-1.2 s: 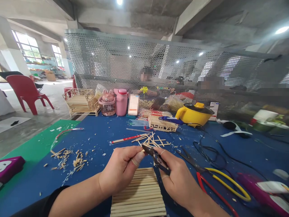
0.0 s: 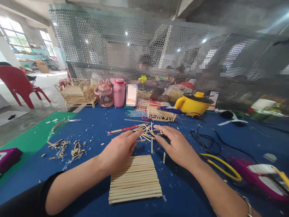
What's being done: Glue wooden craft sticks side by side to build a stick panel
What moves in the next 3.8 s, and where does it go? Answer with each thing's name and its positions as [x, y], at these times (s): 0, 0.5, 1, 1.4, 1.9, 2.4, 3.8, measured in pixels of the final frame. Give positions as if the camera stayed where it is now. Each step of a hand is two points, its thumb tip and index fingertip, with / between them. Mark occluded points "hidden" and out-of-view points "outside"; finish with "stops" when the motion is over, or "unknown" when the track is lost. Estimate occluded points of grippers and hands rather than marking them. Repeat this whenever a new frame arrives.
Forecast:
wooden stick panel: [135, 179] [135, 179] [138, 167] [131, 162] [132, 161] [132, 157] [141, 148]
long wooden stick: hidden [146, 136] [139, 143] [134, 149] [133, 152] [133, 151] [137, 143]
left hand: [131, 143]/[143, 131] [130, 140]/[127, 123] [128, 152]/[127, 148] [123, 151]/[122, 143] [117, 146]/[120, 143] [120, 142]/[121, 145] [120, 141]/[117, 141]
right hand: [155, 139]/[153, 129] [156, 139]/[152, 142] [155, 149]/[152, 152] [150, 150]/[147, 152] [149, 152]/[146, 153] [150, 151]/[146, 152] [155, 143]/[152, 143]

